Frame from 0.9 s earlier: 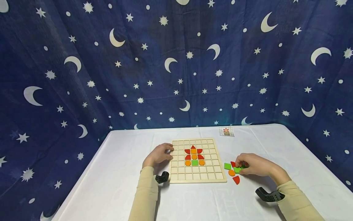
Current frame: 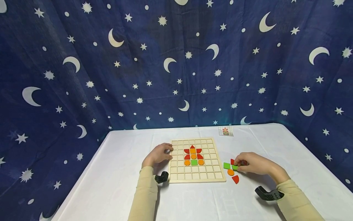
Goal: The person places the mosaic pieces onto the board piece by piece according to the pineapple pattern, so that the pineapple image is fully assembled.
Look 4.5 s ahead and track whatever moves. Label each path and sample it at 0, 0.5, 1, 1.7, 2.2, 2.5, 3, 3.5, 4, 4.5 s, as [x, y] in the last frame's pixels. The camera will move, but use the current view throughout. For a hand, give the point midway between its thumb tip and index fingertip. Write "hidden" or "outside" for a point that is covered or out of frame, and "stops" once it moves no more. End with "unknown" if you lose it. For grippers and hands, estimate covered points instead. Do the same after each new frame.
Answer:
orange round tile: [231, 173] [231, 173] [231, 173] [232, 173] [232, 168] [232, 168] [214, 170] [197, 167] stops
right hand: [238, 170] [238, 166] [233, 169] [232, 171] [232, 171] [232, 171] [215, 172] [197, 170] [195, 171] [210, 163]

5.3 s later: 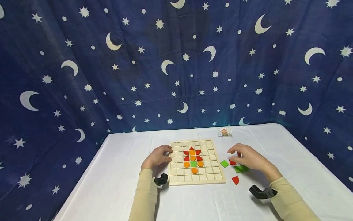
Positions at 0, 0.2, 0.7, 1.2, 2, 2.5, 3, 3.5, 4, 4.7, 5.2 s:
green square tile: [224, 164] [224, 164] [225, 165] [225, 165] [208, 170] [202, 170] stops
right hand: [231, 158] [228, 162] [226, 167] [225, 167] [209, 172] [202, 171] [202, 172] [202, 172] [203, 171] [239, 168] [241, 170]

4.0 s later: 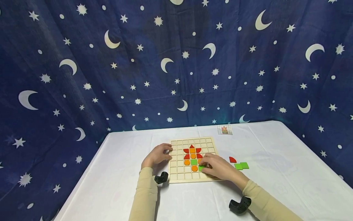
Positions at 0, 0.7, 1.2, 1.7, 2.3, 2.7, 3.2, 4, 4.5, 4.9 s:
green square tile: [239, 166] [238, 167] [238, 164] [242, 158] [236, 153] [214, 155] [192, 166] [187, 168] stops
right hand: [203, 169] [239, 166] [241, 168] [243, 160] [236, 156] [214, 157] [192, 169] [187, 171] [189, 169] [212, 158]

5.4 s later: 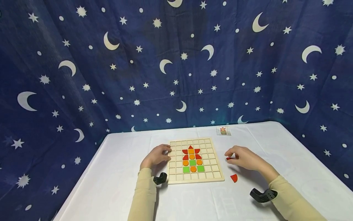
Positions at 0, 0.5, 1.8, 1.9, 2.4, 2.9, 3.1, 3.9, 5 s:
green square tile: hidden hidden [243, 159] [241, 157] [207, 168] [195, 175] stops
right hand: [229, 159] [233, 161] [243, 161] [241, 159] [208, 170] [195, 178] [194, 178] [195, 178] [232, 164]

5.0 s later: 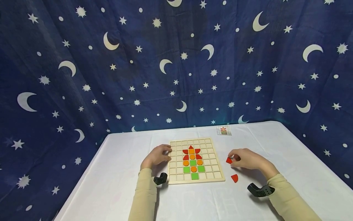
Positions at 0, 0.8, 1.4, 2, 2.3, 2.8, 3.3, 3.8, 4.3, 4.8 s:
red quarter-circle tile: [229, 160] [227, 161] [228, 162] [226, 163] [225, 162] [211, 170] [201, 175] stops
right hand: [232, 164] [229, 164] [230, 165] [229, 165] [228, 165] [213, 173] [202, 178] [201, 178] [203, 175] [227, 167]

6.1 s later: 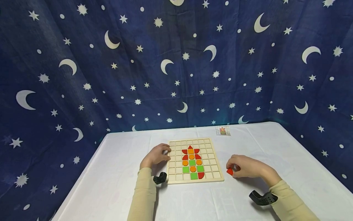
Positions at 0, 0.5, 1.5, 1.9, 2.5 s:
red quarter-circle tile: [230, 172] [230, 170] [224, 167] [193, 175] [187, 175]
right hand: [232, 174] [234, 173] [226, 170] [196, 177] [189, 178]

